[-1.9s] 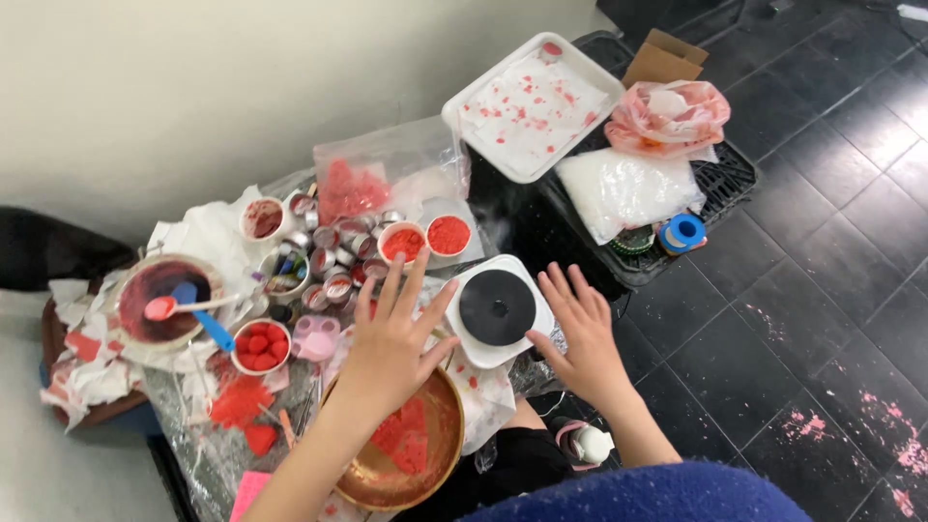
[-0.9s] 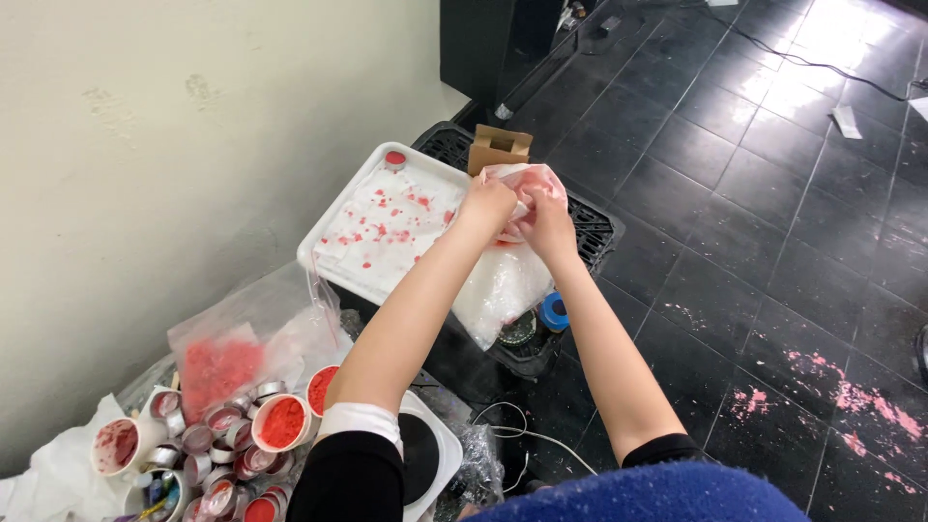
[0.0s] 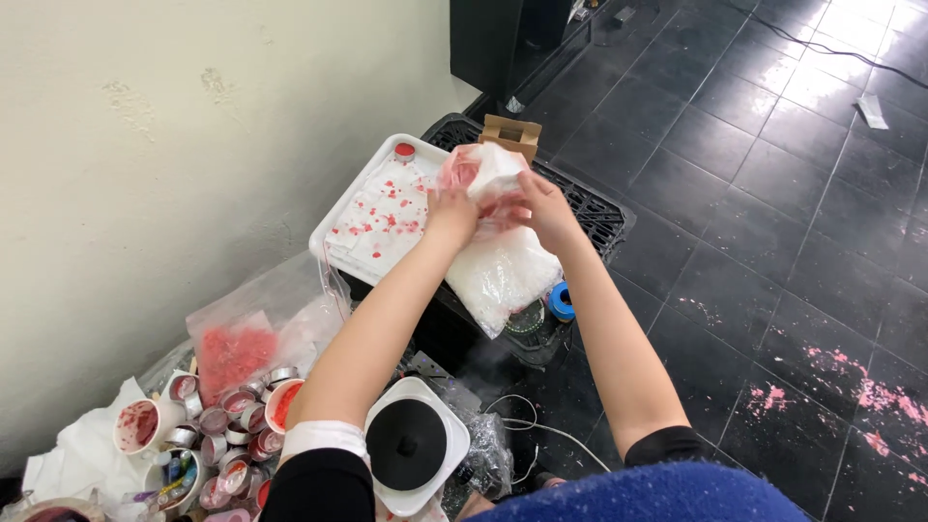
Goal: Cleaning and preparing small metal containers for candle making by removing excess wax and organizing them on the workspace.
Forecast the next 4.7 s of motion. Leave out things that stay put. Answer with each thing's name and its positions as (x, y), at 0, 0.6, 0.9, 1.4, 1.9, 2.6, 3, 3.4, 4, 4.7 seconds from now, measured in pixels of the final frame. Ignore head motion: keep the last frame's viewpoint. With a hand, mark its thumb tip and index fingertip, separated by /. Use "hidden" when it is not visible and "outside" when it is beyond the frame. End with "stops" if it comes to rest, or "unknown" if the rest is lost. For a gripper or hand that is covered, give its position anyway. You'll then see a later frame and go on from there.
red-stained plastic tissue pack: (483, 188) (504, 195) (512, 196) (512, 208) (505, 215) (485, 241) stops
white paper tissue: (497, 168) (514, 151) (538, 163) (550, 134) (535, 166) (514, 212) (395, 400) (386, 461) (394, 481) (385, 458)
left hand: (482, 215)/(474, 201) (479, 198)/(476, 181) (497, 224)/(489, 201) (495, 231)/(486, 220) (479, 202)/(478, 196) (458, 205)/(475, 193) (367, 407)/(379, 392) (358, 487)/(370, 467) outside/(374, 502) (355, 492)/(351, 469)
right hand: (524, 174)/(508, 178) (558, 141)/(534, 141) (589, 132)/(547, 131) (548, 126)/(560, 136) (519, 215)/(520, 169) (509, 227)/(518, 198) (417, 381)/(399, 376) (420, 445)/(393, 446) (434, 449)/(404, 454) (409, 469)/(400, 440)

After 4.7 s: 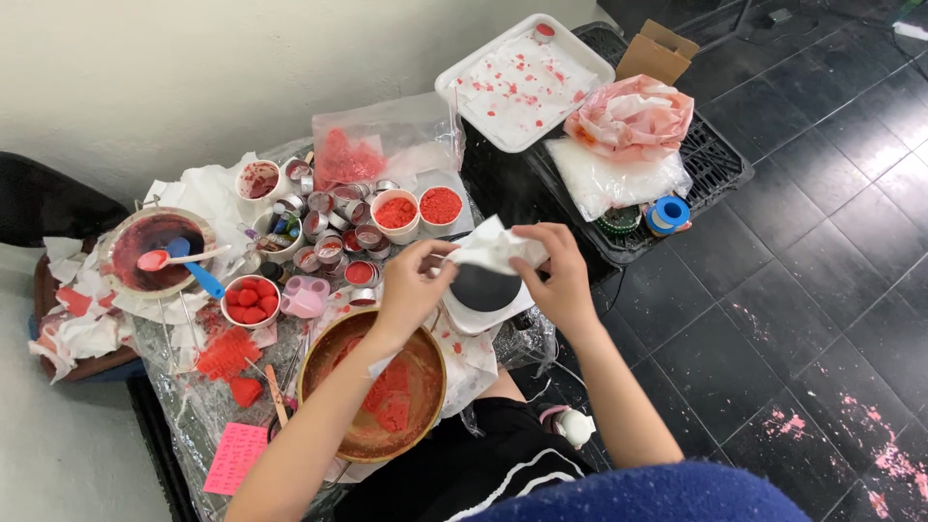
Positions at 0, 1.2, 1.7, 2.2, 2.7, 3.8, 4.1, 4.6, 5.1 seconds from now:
white paper tissue: (494, 246) (466, 264) (528, 239) (475, 256) (504, 276) (492, 263) (485, 268) (479, 269) (543, 244)
left hand: (457, 265)/(458, 250) (320, 392)/(318, 376) (322, 390)/(318, 373) (324, 393)/(320, 376) stops
right hand: (512, 261)/(518, 231) (485, 271)/(481, 260) (535, 251)/(535, 233) (494, 263)/(489, 250) (509, 272)/(511, 252) (508, 259)/(494, 249) (497, 267)/(483, 256) (488, 267)/(472, 254) (559, 252)/(537, 238)

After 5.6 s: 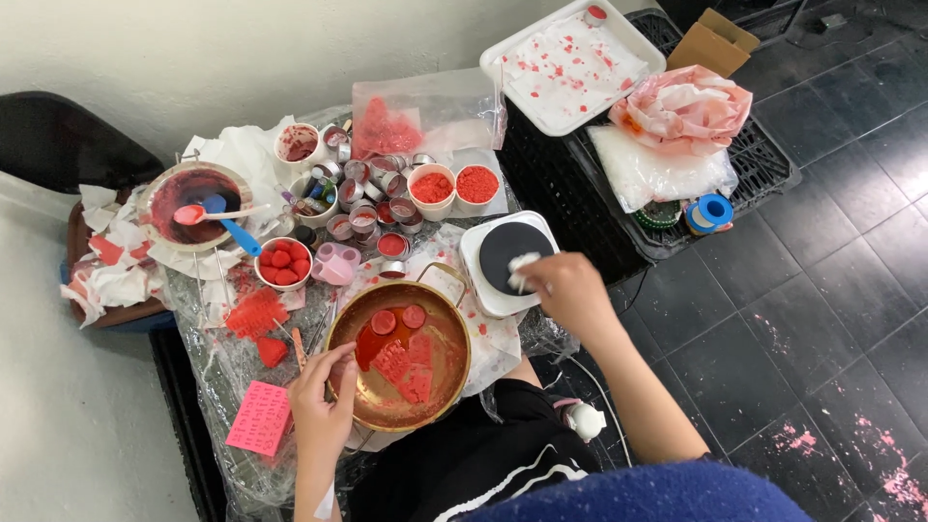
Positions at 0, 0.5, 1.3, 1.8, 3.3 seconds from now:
white paper tissue: (522, 271) (504, 243) (539, 287) (507, 304) (478, 281)
right hand: (531, 277)/(523, 267) (515, 252)/(507, 243) (551, 296)/(547, 284) (515, 318)/(504, 308) (489, 302)/(481, 290)

